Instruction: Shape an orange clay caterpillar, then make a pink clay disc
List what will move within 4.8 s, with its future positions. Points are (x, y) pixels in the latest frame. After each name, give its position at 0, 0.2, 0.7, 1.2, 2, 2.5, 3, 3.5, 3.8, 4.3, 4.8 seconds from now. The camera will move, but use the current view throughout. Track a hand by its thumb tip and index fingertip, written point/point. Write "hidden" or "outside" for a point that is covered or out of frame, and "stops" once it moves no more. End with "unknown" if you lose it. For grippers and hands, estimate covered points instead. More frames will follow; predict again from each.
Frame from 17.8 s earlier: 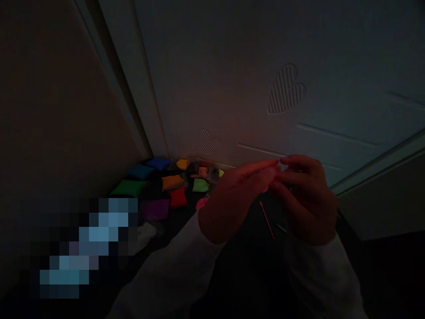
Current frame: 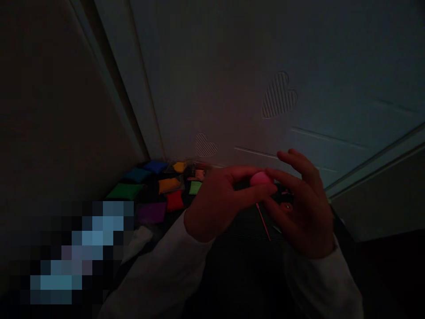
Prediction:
pink clay piece: (262, 180) (256, 179) (257, 173) (261, 174) (268, 173) (266, 174) (266, 175) (249, 170) (246, 170) (251, 168) (250, 170)
left hand: (274, 186)/(273, 174) (271, 185)/(270, 174) (271, 181)/(270, 168) (266, 177)/(270, 166) (272, 176)/(272, 170) (270, 174)/(270, 170) (272, 178)/(271, 171) (250, 172)/(251, 167) (249, 172)/(248, 168) (253, 170)/(254, 167) (252, 169)/(255, 165)
right hand: (265, 198)/(269, 170) (269, 202)/(279, 166) (274, 195)/(276, 169) (269, 189)/(264, 175) (272, 182)/(270, 173) (270, 185)/(271, 169) (267, 186)/(266, 173) (251, 177)/(249, 170) (248, 175)/(247, 169) (255, 172)/(250, 169) (253, 175)/(256, 165)

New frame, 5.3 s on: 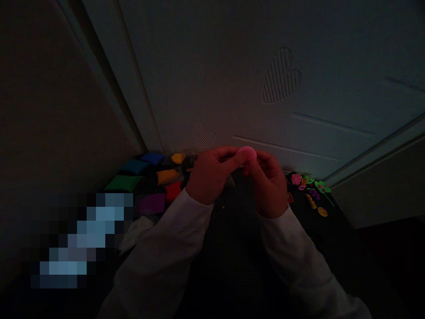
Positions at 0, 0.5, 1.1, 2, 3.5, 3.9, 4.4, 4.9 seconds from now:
left hand: (249, 153)/(252, 153) (254, 154)/(254, 157) (255, 156)/(253, 156) (256, 157)/(255, 153) (250, 156)/(249, 154) (248, 160)/(245, 159) (248, 158)/(245, 155) (250, 157)/(248, 157)
right hand: (251, 163)/(250, 154) (255, 161)/(255, 155) (259, 160)/(258, 154) (259, 161)/(257, 156) (246, 168)/(243, 164) (242, 171)/(239, 166) (247, 168)/(243, 164) (251, 164)/(249, 161)

